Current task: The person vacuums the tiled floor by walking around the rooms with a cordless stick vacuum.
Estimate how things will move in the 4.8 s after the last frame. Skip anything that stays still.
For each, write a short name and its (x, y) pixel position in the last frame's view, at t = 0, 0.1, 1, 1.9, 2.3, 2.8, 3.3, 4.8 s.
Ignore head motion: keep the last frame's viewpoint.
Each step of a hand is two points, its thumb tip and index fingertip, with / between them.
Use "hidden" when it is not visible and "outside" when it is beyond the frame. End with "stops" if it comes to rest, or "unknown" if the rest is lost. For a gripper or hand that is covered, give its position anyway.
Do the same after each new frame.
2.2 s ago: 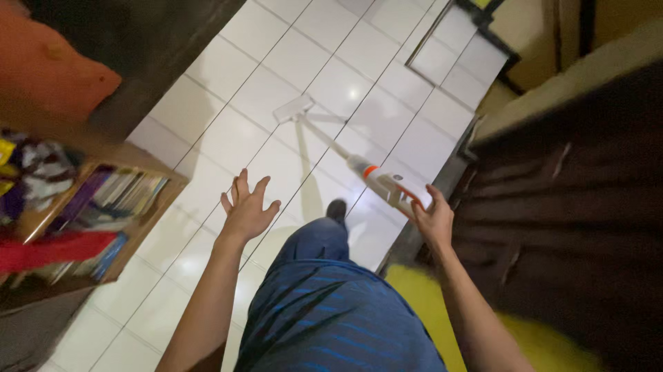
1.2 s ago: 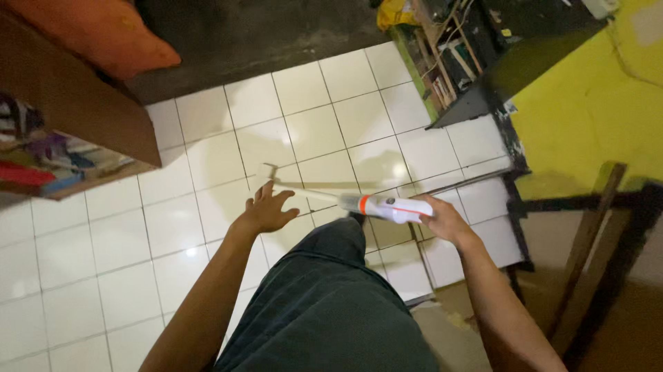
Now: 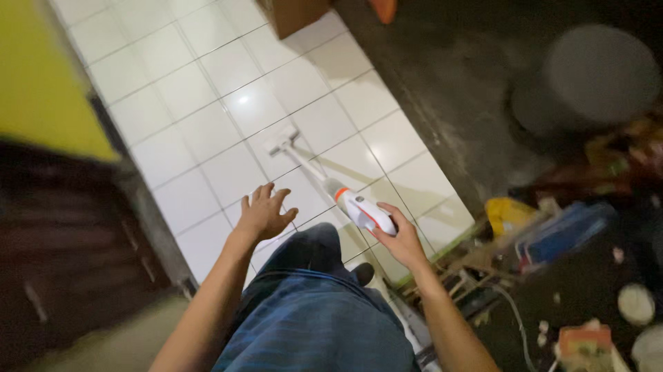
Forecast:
white and orange cordless stick vacuum: (336, 189) (334, 181) (226, 56) outside outside outside outside outside
left hand: (294, 216)/(285, 193) (300, 219)/(289, 198) (257, 80)/(255, 86) outside outside outside outside outside
right hand: (375, 232)/(380, 207) (369, 218)/(375, 190) (318, 45)/(308, 19) outside outside outside outside outside

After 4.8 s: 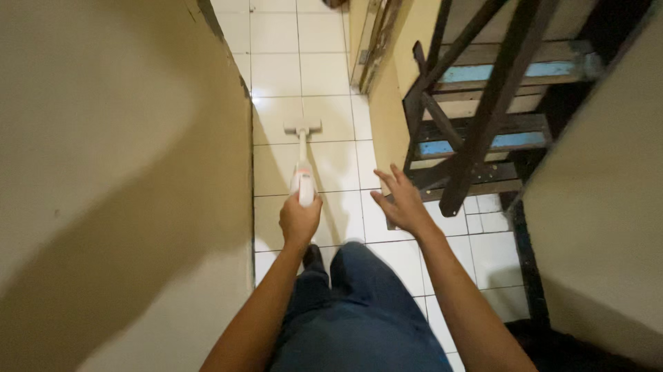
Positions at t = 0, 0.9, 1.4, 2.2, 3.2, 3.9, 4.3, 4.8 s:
white and orange cordless stick vacuum: (304, 170) outside outside outside outside outside outside outside
left hand: (318, 195)/(309, 195) outside outside outside outside outside outside outside
right hand: (372, 195)/(377, 171) outside outside outside outside outside outside outside

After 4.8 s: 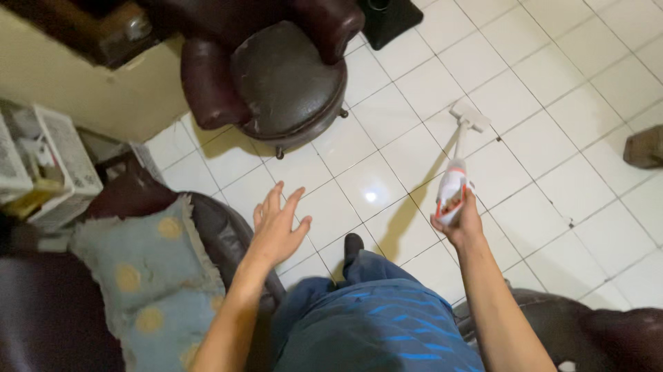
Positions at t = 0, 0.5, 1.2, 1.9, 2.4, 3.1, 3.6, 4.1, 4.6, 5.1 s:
white and orange cordless stick vacuum: (456, 168) (441, 109) (428, 69) (548, 15) outside outside outside outside outside outside
left hand: (309, 222)/(302, 190) (298, 118)/(298, 92) (349, 23)/(353, 3) outside outside outside outside outside outside outside
right hand: (469, 188)/(456, 195) (437, 137)/(441, 141) (461, 117)/(460, 122) (541, 50)/(533, 62) outside outside outside outside outside outside

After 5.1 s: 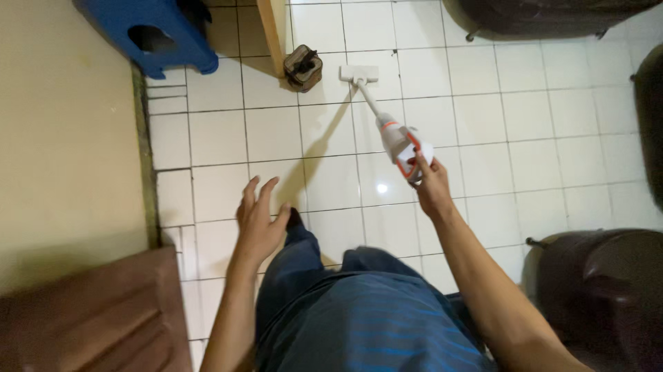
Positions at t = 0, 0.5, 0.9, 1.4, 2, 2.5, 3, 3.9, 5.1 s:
white and orange cordless stick vacuum: (387, 125) (383, 62) outside outside outside outside outside outside outside
left hand: (287, 207)/(276, 182) (342, 115)/(343, 90) (419, 24)/(417, 0) outside outside outside outside outside outside
right hand: (418, 155)/(411, 162) (401, 94)/(403, 92) (418, 20)/(416, 27) outside outside outside outside outside outside

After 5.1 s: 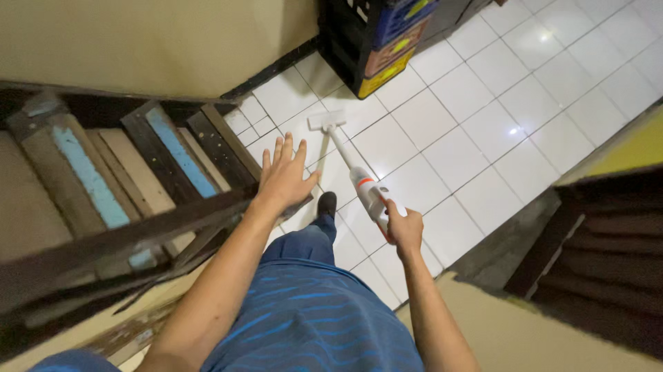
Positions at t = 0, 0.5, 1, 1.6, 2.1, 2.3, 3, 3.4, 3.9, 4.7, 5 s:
white and orange cordless stick vacuum: (362, 179) (362, 142) (345, 94) (444, 194) (465, 176) (461, 214) (447, 224) (383, 238) (429, 202) (421, 141) (411, 150)
left hand: (318, 173)/(301, 137) (269, 125)/(243, 101) (291, 116)/(271, 88) (353, 111)/(357, 82) (404, 132)/(419, 103) (388, 143)/(400, 114) (422, 179)/(453, 165) (393, 156)/(419, 144) (382, 123)/(405, 104) (360, 105)/(374, 83) (364, 108)/(375, 83)
right hand: (390, 203)/(389, 216) (407, 158)/(405, 175) (382, 107)/(391, 122) (467, 244)/(453, 253) (466, 209)/(465, 212) (471, 259)/(474, 263) (434, 247)/(438, 254) (356, 274)/(360, 277) (420, 232)/(424, 239) (424, 174)/(428, 176) (417, 187)/(422, 188)

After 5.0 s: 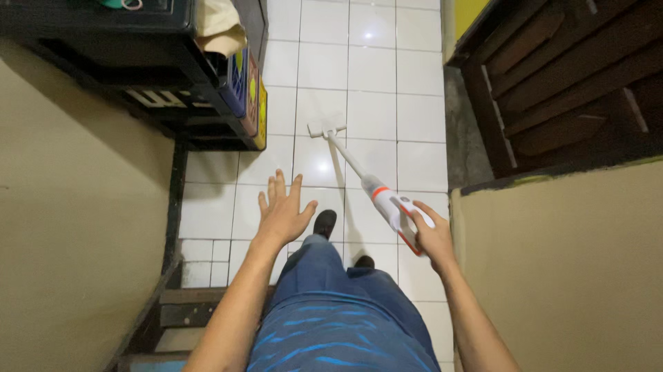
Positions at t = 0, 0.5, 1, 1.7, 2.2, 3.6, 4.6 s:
white and orange cordless stick vacuum: (375, 188) (371, 203) (434, 257) (476, 287) (473, 288) (419, 204) (441, 75)
left hand: (315, 205)/(298, 175) (339, 214)/(334, 181) (382, 224)/(390, 194) (436, 275)/(453, 247) (424, 264)/(437, 231) (326, 198)/(317, 168) (339, 63)/(331, 41)
right hand: (413, 213)/(412, 205) (392, 231)/(398, 225) (463, 304)/(467, 299) (494, 326)/(496, 321) (486, 326)/(490, 322) (464, 238)/(460, 228) (489, 102)/(489, 105)

